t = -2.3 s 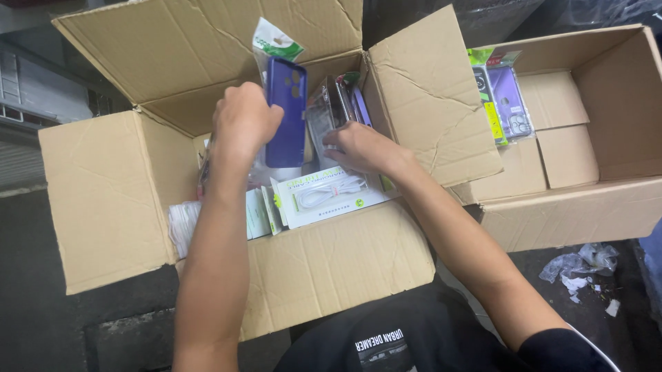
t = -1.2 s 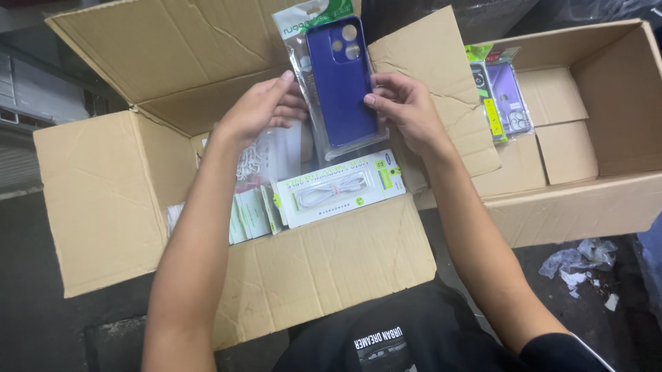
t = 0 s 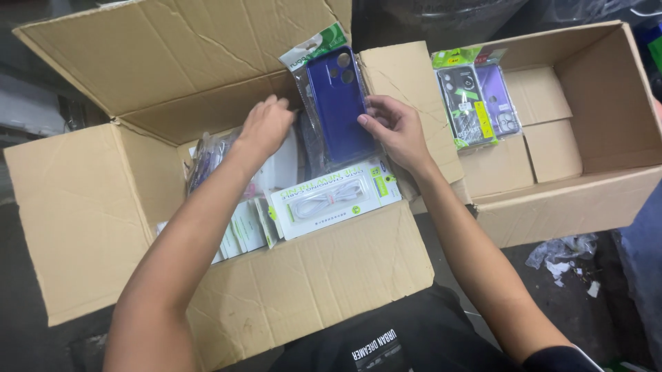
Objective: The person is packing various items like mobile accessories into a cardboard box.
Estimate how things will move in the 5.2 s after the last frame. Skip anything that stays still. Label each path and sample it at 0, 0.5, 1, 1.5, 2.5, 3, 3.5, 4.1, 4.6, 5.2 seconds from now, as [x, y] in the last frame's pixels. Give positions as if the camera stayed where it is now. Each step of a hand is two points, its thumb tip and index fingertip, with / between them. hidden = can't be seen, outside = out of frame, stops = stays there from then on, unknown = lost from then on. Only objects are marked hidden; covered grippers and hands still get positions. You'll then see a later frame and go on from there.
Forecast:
dark blue phone case: [340, 105] [342, 102] [350, 110] [351, 98] [334, 104] [323, 117] [287, 106] [362, 143] [357, 144] [367, 142]
clear plastic bag with green header: [327, 97] [331, 95] [336, 90] [335, 87] [330, 89] [319, 98] [386, 67] [426, 57] [420, 61] [436, 58]
white foam insert: [279, 161] [281, 129] [317, 107] [331, 96] [338, 104] [326, 117] [291, 105] [370, 141] [363, 140] [374, 138]
left hand: [281, 124]/[284, 124] [266, 123]/[255, 109] [279, 141]/[270, 132] [323, 142]/[302, 116] [327, 144]/[310, 127] [315, 109]/[304, 99] [296, 126]/[259, 104] [366, 145]/[336, 124] [355, 138]/[326, 126] [392, 138]/[386, 142]
right hand: [362, 119]/[363, 101] [363, 117]/[364, 100] [368, 117]/[368, 100] [369, 118]/[369, 97] [362, 127]/[362, 104] [358, 138]/[357, 113] [414, 95]/[416, 85] [445, 89]/[448, 81] [443, 87]/[443, 81] [436, 101]/[435, 98]

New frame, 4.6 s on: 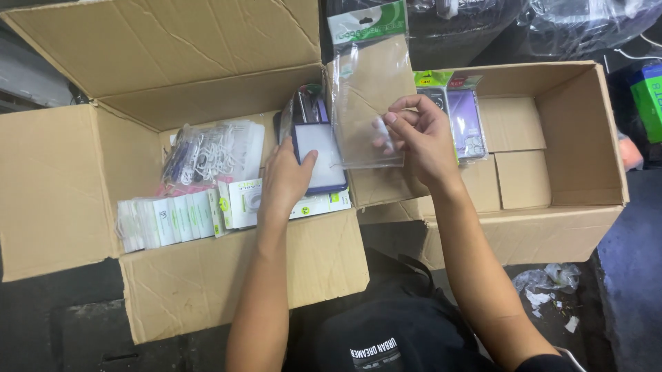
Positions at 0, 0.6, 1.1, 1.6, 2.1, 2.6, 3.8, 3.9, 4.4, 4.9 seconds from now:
clear plastic bag with green header: [370, 88] [385, 87] [399, 118] [365, 123] [365, 149] [363, 159] [377, 156] stops
left hand: [313, 153]/[288, 138] [338, 159]/[335, 162] [324, 161]/[329, 160] [299, 162]/[301, 161] [316, 185]/[318, 185] [304, 184]/[307, 183] [327, 180]/[322, 173] [327, 177]/[322, 174] [342, 203]/[336, 177] [329, 199]/[324, 179]
right hand: [391, 116]/[393, 110] [381, 129]/[382, 125] [389, 135]/[389, 129] [374, 155]/[390, 191] [356, 198]/[334, 118] [351, 191]/[330, 128] [363, 182]/[342, 121] [363, 181]/[341, 122] [375, 182]/[342, 132] [385, 182]/[353, 128]

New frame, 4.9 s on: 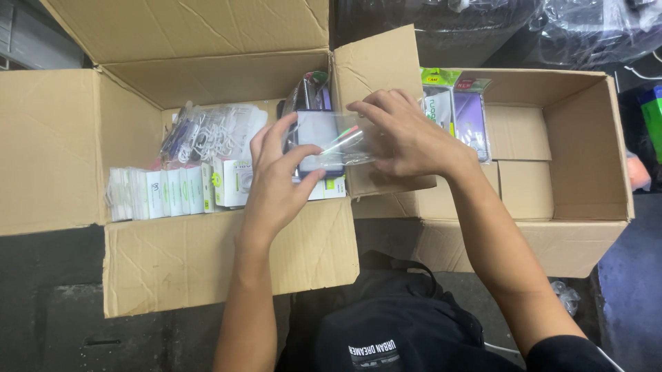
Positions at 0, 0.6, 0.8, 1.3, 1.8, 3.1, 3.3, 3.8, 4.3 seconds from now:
dark blue phone case: [320, 143] [320, 143] [320, 143] [320, 143] [320, 143] [287, 121] [265, 107] [263, 107] [267, 100]
clear plastic bag with green header: [370, 136] [373, 132] [373, 133] [371, 134] [379, 129] [404, 130] [397, 127] [399, 132] [392, 137]
white foam insert: [320, 141] [320, 141] [320, 141] [320, 141] [320, 141] [287, 120] [265, 106] [264, 107] [269, 100]
left hand: [322, 174]/[319, 154] [313, 146]/[314, 143] [313, 139]/[313, 134] [304, 137]/[290, 114] [324, 128]/[308, 105] [279, 112]/[272, 100] [255, 107]/[248, 99] [254, 119]/[234, 96] [263, 114]/[236, 97]
right hand: [380, 164]/[351, 105] [379, 159]/[350, 106] [378, 160]/[349, 108] [382, 151]/[358, 107] [373, 156]/[352, 97] [380, 162]/[373, 96] [373, 168]/[374, 92] [371, 172]/[368, 97] [363, 174]/[362, 102]

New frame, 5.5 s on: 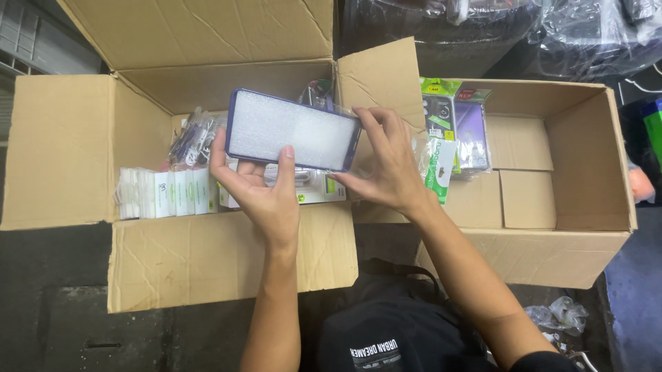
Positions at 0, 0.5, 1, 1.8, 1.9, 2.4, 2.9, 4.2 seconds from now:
dark blue phone case: [293, 131] [294, 134] [307, 135] [327, 114] [327, 111] [312, 94] [291, 65] [303, 123]
clear plastic bag with green header: [388, 153] [390, 157] [388, 157] [375, 144] [374, 142] [357, 134] [328, 113] [305, 138]
white foam insert: [293, 131] [294, 134] [307, 135] [330, 116] [330, 113] [315, 97] [295, 68] [304, 126]
left hand: [288, 151]/[222, 130] [282, 154]/[227, 131] [296, 154]/[244, 132] [323, 161]/[317, 151] [320, 157]/[318, 154] [300, 135]/[301, 135] [275, 113]/[279, 110] [254, 72]/[260, 71]
right hand: [332, 177]/[357, 107] [336, 179]/[352, 115] [339, 176]/[351, 111] [344, 161]/[373, 86] [340, 160]/[373, 86] [322, 169]/[361, 75] [312, 152]/[343, 46] [294, 115]/[298, 57]

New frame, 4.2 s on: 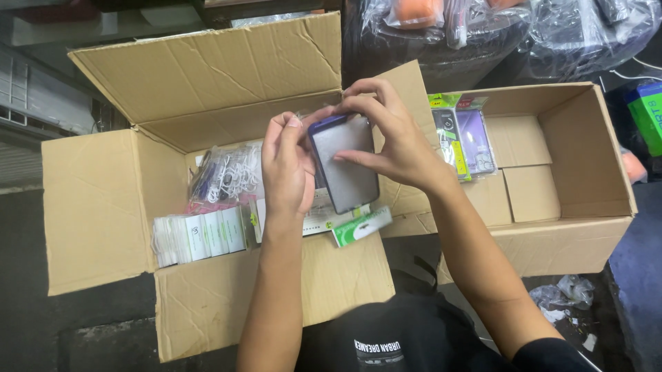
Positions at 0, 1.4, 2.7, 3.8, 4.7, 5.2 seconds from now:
dark blue phone case: [344, 162] [353, 190] [334, 184] [323, 198] [326, 155] [381, 120]
clear plastic bag with green header: [348, 176] [355, 202] [335, 193] [323, 210] [324, 159] [382, 116]
white foam insert: [345, 165] [353, 192] [334, 187] [322, 201] [326, 158] hidden
left hand: [292, 119]/[298, 117] [325, 143]/[332, 133] [323, 148]/[307, 129] [280, 160]/[281, 146] [266, 150]/[277, 158] [356, 162]/[365, 154]
right hand: [337, 156]/[341, 107] [364, 138]/[357, 128] [348, 151]/[343, 141] [331, 157]/[329, 143] [356, 139]/[358, 123] [388, 179]/[387, 178]

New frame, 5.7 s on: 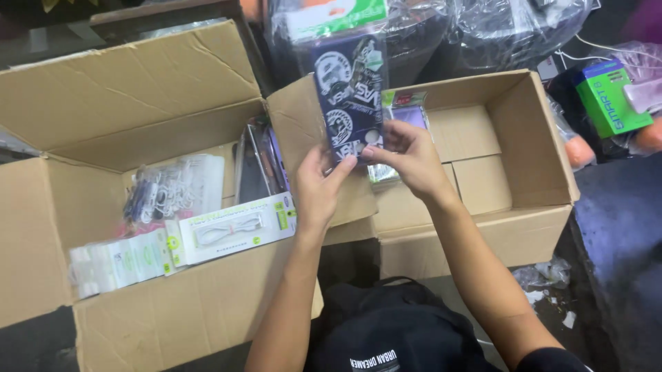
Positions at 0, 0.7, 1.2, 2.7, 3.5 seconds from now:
dark blue phone case: [350, 99] [408, 121] [415, 123] [408, 120] [414, 123]
clear plastic bag with green header: [345, 83] [406, 113] [413, 117] [407, 116] [414, 119]
left hand: [351, 159]/[343, 142] [401, 176]/[391, 146] [386, 169]/[385, 148] [387, 167]/[386, 145] [358, 139]/[343, 110]
right hand: [369, 151]/[371, 134] [423, 146]/[419, 130] [427, 147]/[436, 123] [401, 148]/[413, 112] [358, 123]/[350, 108]

